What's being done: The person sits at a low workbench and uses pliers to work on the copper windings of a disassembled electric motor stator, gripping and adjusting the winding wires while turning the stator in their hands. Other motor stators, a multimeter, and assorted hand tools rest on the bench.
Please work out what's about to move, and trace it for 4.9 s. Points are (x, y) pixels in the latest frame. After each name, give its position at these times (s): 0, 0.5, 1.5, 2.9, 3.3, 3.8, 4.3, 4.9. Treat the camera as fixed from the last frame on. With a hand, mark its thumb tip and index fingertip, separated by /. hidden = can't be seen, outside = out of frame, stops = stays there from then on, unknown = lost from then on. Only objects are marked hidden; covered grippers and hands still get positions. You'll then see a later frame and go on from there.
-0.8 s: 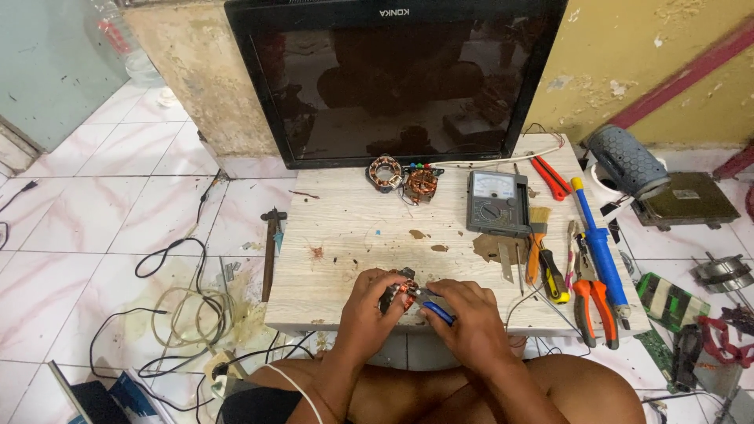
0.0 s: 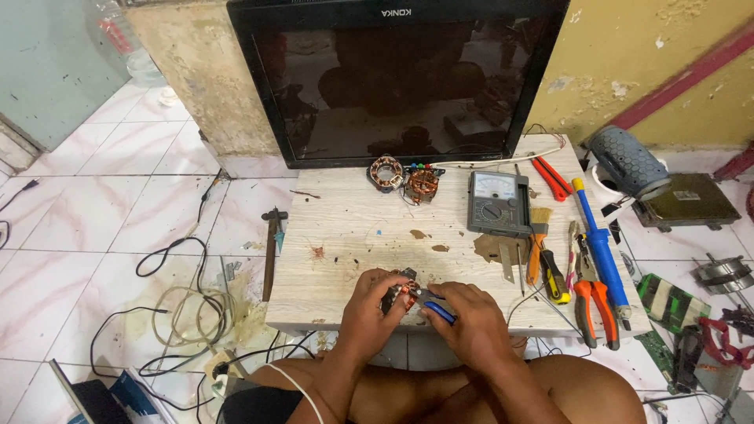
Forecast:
left hand: (406, 300)/(406, 282) (407, 301)/(407, 282) (404, 304)/(407, 280) (388, 290)/(390, 283) (404, 306)/(405, 300) (399, 306)/(400, 300) (401, 303)/(401, 299) (394, 299)/(392, 285)

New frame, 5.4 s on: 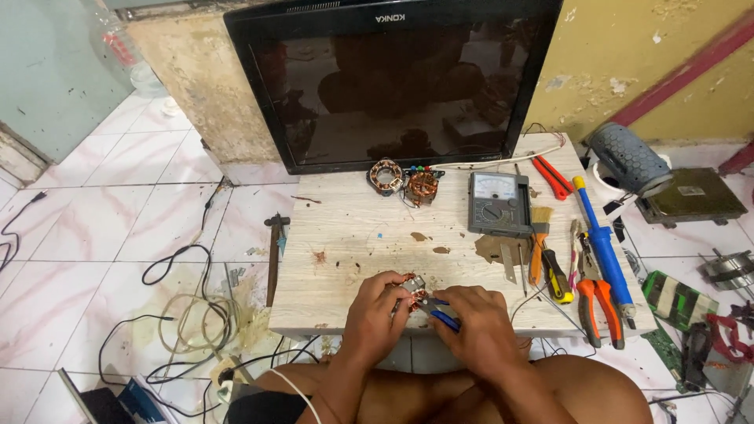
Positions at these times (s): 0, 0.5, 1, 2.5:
blue-handled cutting pliers: (441, 312) (437, 315) (431, 314) (457, 305)
left hand: (408, 304)/(407, 298) (410, 301)/(410, 295) (410, 301)/(410, 295) (364, 282)/(362, 268)
right hand: (435, 323)/(436, 295) (431, 322)/(433, 296) (429, 323)/(436, 310) (446, 314)/(456, 291)

